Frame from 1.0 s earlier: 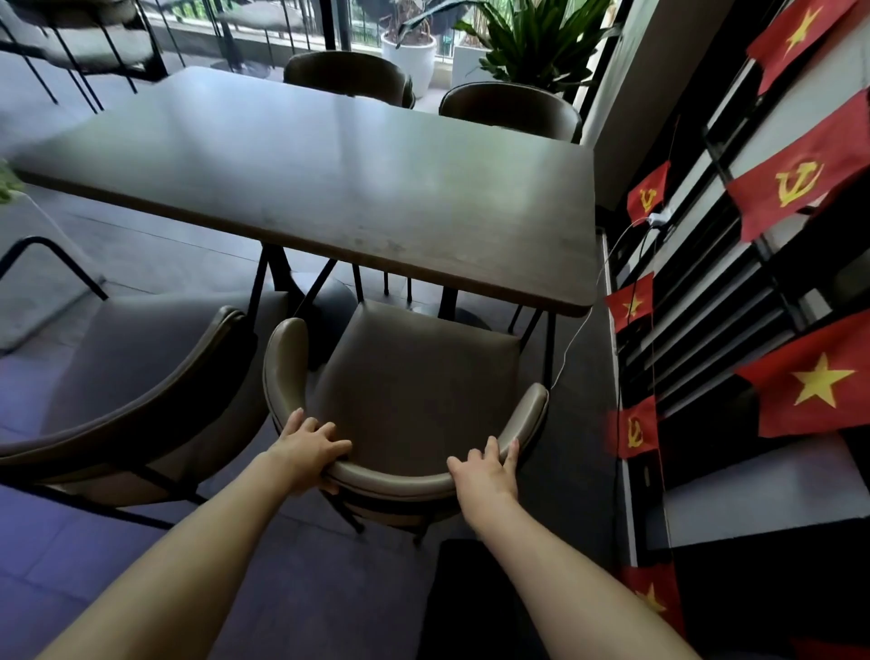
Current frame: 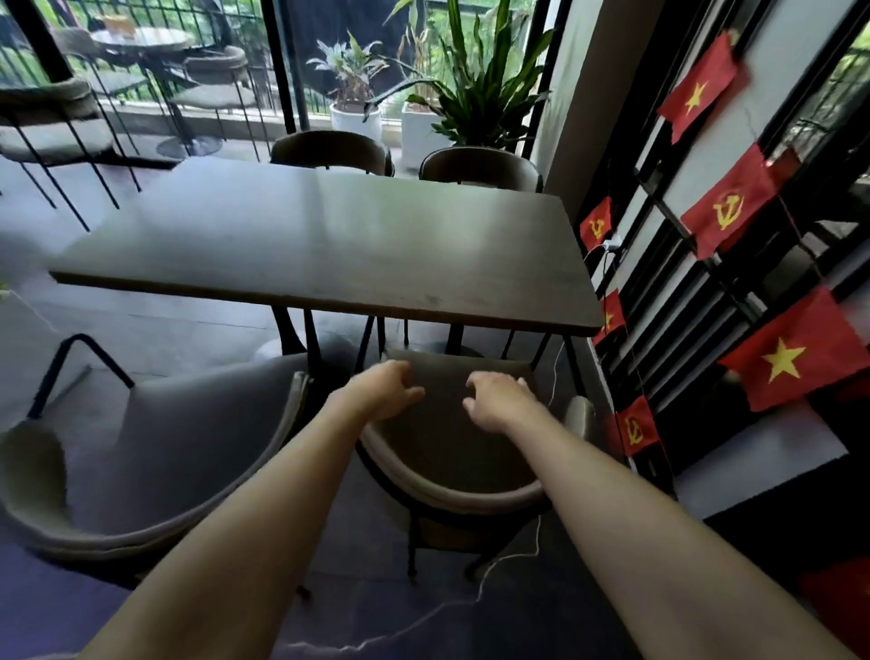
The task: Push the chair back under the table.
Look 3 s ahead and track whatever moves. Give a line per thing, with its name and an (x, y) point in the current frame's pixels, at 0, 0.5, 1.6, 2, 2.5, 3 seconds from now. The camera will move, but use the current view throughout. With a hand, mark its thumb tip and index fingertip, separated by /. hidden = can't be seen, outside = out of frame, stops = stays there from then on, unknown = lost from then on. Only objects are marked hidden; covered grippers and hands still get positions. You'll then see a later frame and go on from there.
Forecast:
grey padded armchair with black legs: (170, 463) (170, 463) (212, 455) (209, 442) (207, 418) (213, 415)
left hand: (421, 385)/(414, 377) (221, 356)/(216, 335) (65, 548)/(87, 527) (34, 510)/(63, 485) (37, 463)/(65, 434) (46, 462)/(73, 436)
right hand: (460, 396)/(465, 377) (299, 392)/(320, 366) (151, 536)/(198, 505) (111, 517)/(164, 488) (100, 474)/(147, 453) (106, 472)/(151, 448)

